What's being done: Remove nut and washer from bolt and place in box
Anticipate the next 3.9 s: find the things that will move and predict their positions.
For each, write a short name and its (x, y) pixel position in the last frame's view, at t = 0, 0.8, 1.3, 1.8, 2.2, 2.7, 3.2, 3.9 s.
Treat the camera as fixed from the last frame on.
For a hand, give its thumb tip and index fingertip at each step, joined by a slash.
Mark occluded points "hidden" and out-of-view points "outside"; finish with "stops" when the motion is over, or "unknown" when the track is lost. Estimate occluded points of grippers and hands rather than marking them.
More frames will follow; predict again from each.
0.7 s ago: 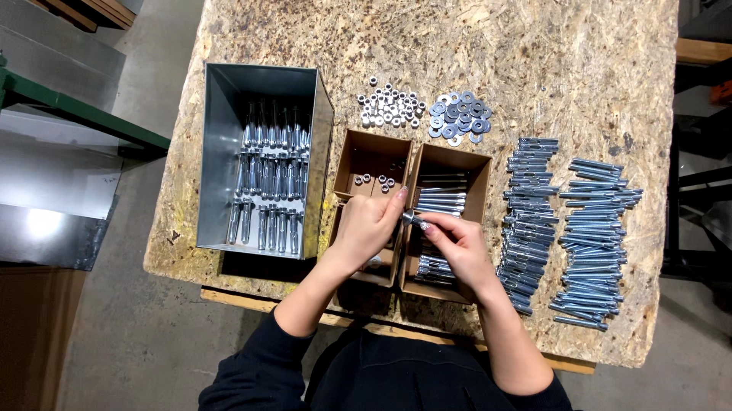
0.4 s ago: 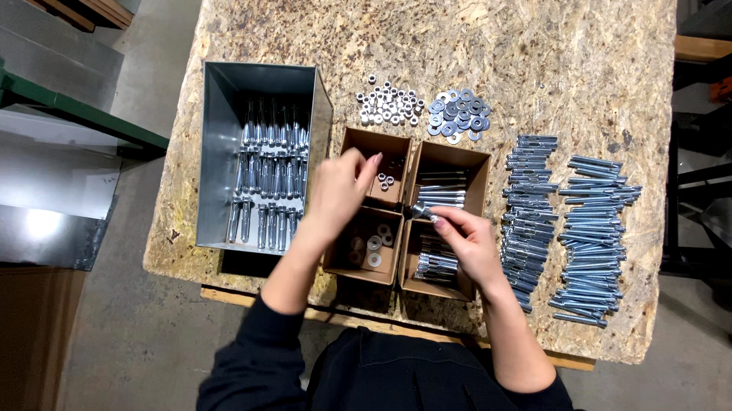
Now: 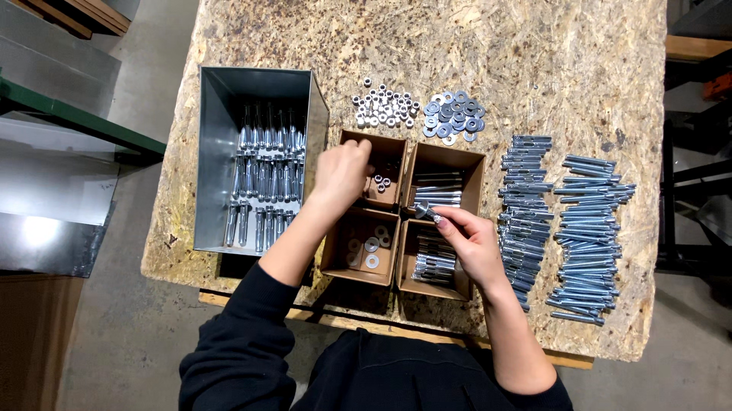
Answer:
long silver bolt: (428, 212) (402, 247) (430, 238) (426, 252) (454, 265) (511, 259) (488, 259) (551, 232)
flat metal washer: (421, 210) (394, 246) (370, 252) hidden hidden hidden hidden hidden
metal bolt sleeve: hidden hidden (425, 236) (420, 250) (449, 262) hidden hidden hidden
left hand: (368, 171)/(362, 159) (390, 254)/(393, 235) (361, 259)/(360, 246) (393, 251)/(400, 244) (435, 264)/(435, 258) (426, 263)/(428, 263) (430, 243)/(448, 241) (416, 181)/(420, 185)
right hand: (440, 218)/(432, 211) (404, 246)/(392, 240) (442, 242)/(429, 234) (436, 257)/(425, 242) (465, 270)/(455, 254) (526, 259)/(515, 260) (509, 264)/(491, 256) (539, 234)/(537, 217)

